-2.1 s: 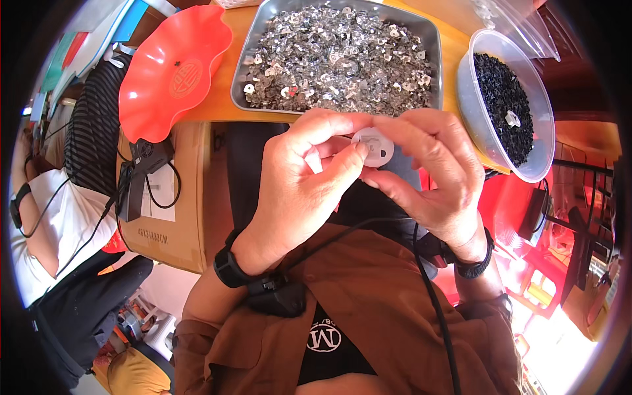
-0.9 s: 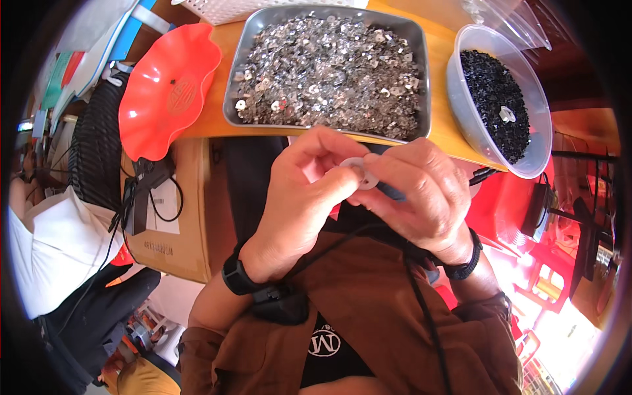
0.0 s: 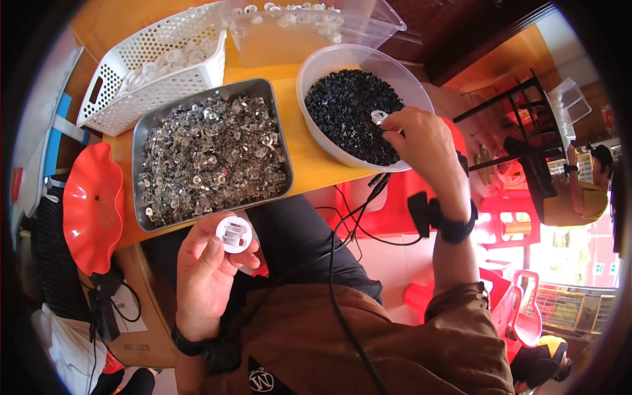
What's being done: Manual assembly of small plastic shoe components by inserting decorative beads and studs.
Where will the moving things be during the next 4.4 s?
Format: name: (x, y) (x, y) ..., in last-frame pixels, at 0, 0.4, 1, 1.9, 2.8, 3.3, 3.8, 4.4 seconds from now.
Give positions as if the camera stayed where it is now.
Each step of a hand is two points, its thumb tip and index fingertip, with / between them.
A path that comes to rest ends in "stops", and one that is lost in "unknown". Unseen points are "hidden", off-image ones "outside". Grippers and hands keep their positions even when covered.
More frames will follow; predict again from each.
white round plastic disc: (234, 234) (229, 233) (257, 228) (255, 245) (259, 252) (254, 251) (224, 237) (236, 231)
small black plastic insert: hidden hidden (347, 159) (265, 228) (263, 233) (260, 230) (249, 227) (264, 221)
left hand: (213, 241)/(231, 213) (209, 236)/(226, 217) (243, 228)/(253, 204) (254, 237)/(258, 227) (249, 234)/(260, 222) (247, 235)/(254, 224) (244, 236)/(237, 220) (238, 240)/(233, 207)
right hand: (386, 136)/(386, 124) (379, 139)/(374, 135) (352, 158)/(346, 149) (274, 231)/(266, 220) (272, 235)/(266, 228) (274, 231)/(265, 225) (265, 228)/(261, 221) (272, 220)/(271, 218)

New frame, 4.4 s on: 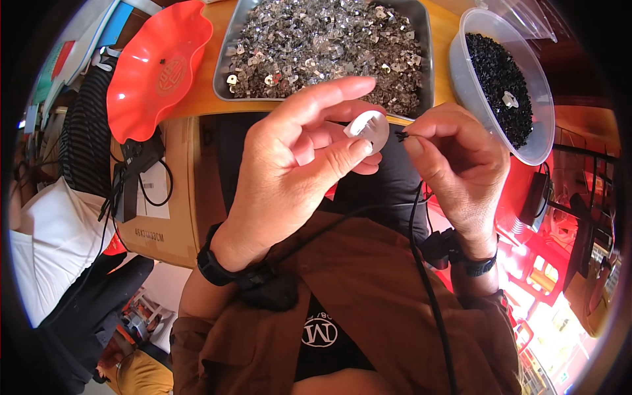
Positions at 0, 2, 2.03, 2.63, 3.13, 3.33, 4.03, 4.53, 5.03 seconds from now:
white round plastic disc: (367, 131) (390, 134) (390, 135) (381, 128) (369, 126) (370, 137) hidden hidden hidden
white round plastic disc: (510, 100) (510, 100) (510, 100) (510, 100) (510, 100) (510, 100) (510, 100) (510, 101) (490, 103)
small black plastic insert: (402, 135) (388, 140) (387, 141) (379, 133) hidden hidden hidden hidden hidden
left hand: (369, 142)/(370, 102) (373, 143)/(369, 123) (372, 144)/(368, 125) (368, 136)/(364, 117) (359, 135)/(351, 127) (360, 143)/(359, 132) (313, 137)/(303, 101) (322, 146)/(320, 142) (387, 151)/(386, 120)
right hand: (411, 139)/(414, 136) (396, 147)/(407, 123) (395, 147)/(407, 125) (391, 138)/(399, 119) (379, 139)/(387, 126) (381, 147)/(385, 129) outside (515, 108)/(515, 94) (493, 121)/(501, 100)

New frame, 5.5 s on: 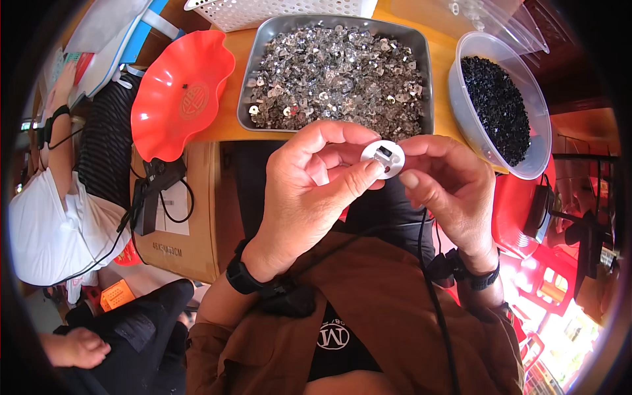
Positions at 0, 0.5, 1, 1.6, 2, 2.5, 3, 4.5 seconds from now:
white round plastic disc: (382, 159) (374, 159) (424, 129) hidden hidden hidden hidden hidden
white round plastic disc: hidden hidden hidden hidden hidden hidden outside (265, 143)
left hand: (375, 168)/(370, 136) (361, 166)/(366, 134) (332, 151)/(334, 128) (281, 158)/(286, 145) (266, 146)/(270, 140) (297, 189)/(299, 177) (304, 133)/(307, 126) (234, 138)/(262, 113)
right hand: (400, 180)/(402, 147) (393, 164)/(389, 140) (445, 121)/(438, 111) outside outside outside outside (377, 214)/(369, 201)

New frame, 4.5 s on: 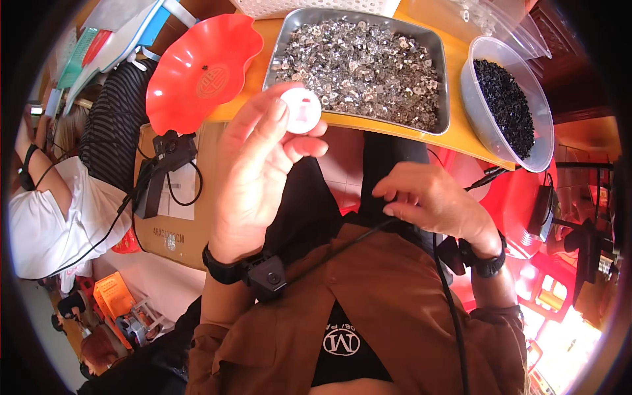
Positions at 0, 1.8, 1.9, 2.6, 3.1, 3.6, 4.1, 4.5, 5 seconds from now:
white round plastic disc: (299, 111) hidden hidden (382, 85) (297, 39) (323, 43) (306, 46) (308, 50) (297, 48)
left hand: (271, 101)/(297, 84) (379, 83)/(398, 71) (388, 81)/(408, 70) (365, 65)/(383, 72) (269, 25)/(301, 28) (292, 26)/(321, 35) (278, 32)/(304, 36) (277, 34)/(312, 46) (271, 35)/(301, 39)
right hand: (394, 199)/(387, 186) (415, 240)/(412, 244) (414, 240)/(411, 245) (424, 258)/(427, 257) unknown

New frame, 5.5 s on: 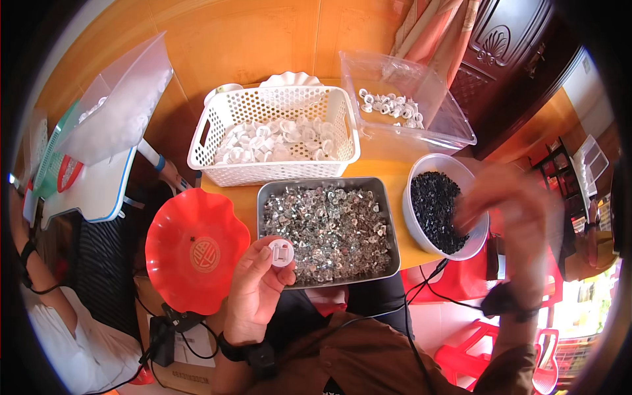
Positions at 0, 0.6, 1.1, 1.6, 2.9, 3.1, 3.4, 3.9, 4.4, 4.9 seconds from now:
white round plastic disc: (280, 253) (270, 243) (312, 255) (331, 257) (330, 248) (331, 247) (334, 250) (349, 268) (362, 270) (365, 269)
small silver metal clip: hidden hidden (345, 240) (370, 251) (354, 244) (352, 246) (355, 243) (360, 275) hidden hidden
left hand: (259, 250)/(273, 240) (254, 240)/(266, 231) (297, 256)/(309, 238) (317, 260)/(326, 240) (345, 247)/(341, 238) (343, 248)/(340, 239) (344, 251)/(345, 238) (339, 268)/(348, 247) (354, 264)/(364, 256) (358, 273)/(367, 256)
right hand: (445, 227)/(439, 217) (338, 244)/(332, 238) (353, 246)/(349, 237) (372, 247)/(371, 241) (364, 248)/(365, 225) (358, 252)/(360, 229) (364, 247)/(366, 239) (371, 272)/(375, 263) (373, 269)/(381, 262) (374, 270)/(381, 261)

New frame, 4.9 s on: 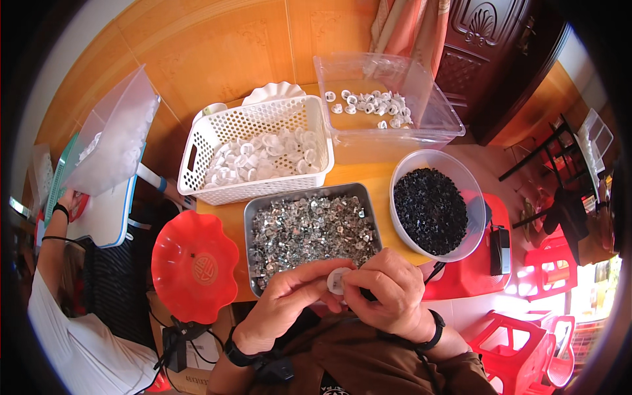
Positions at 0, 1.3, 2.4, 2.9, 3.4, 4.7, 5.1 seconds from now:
white round plastic disc: (340, 280) (323, 267) (307, 269) (315, 258) (322, 263) (341, 286) (346, 295)
left hand: (332, 285)/(344, 266) (321, 272)/(334, 255) (306, 268)/(308, 260) (308, 263)/(312, 239) (314, 268)/(320, 242) (359, 287)/(360, 282) (350, 281)/(350, 278)
right hand: (350, 282)/(351, 275) (343, 291)/(335, 270) (441, 228)/(440, 222) (436, 231)/(435, 226) (435, 225)/(432, 219) (367, 292)/(381, 291) (364, 288)/(370, 276)

